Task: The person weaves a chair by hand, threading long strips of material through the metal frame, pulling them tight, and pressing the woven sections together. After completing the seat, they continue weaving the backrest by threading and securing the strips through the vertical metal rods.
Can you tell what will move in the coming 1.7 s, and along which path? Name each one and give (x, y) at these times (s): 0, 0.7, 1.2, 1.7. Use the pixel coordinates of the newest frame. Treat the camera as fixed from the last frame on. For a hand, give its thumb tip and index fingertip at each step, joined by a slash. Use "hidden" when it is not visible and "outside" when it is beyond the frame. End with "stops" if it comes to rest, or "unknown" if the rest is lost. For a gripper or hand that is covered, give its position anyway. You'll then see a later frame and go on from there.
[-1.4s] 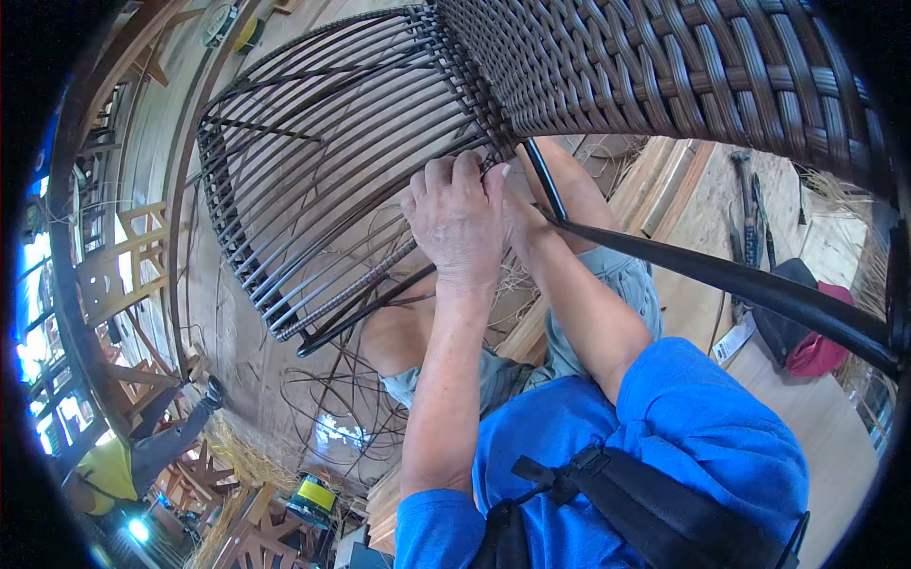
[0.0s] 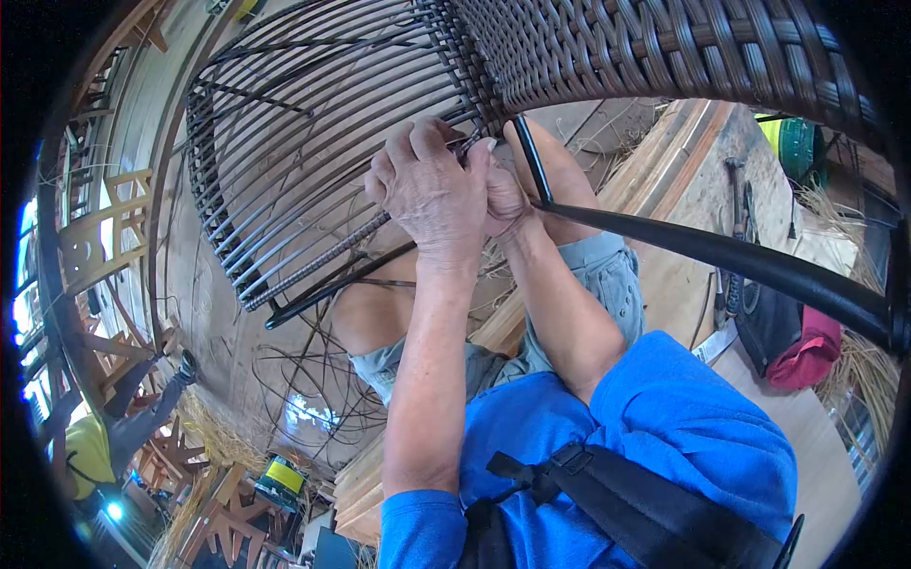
dark brown weaving strip: (460, 147) (466, 139) (482, 147) (498, 155)
left hand: (478, 149)/(442, 131) (517, 181)/(495, 177) (532, 193)/(532, 166) (470, 164)/(454, 138)
right hand: (461, 145)/(432, 138) (466, 212)/(455, 193) (540, 162)/(509, 148) (557, 140)/(542, 154)

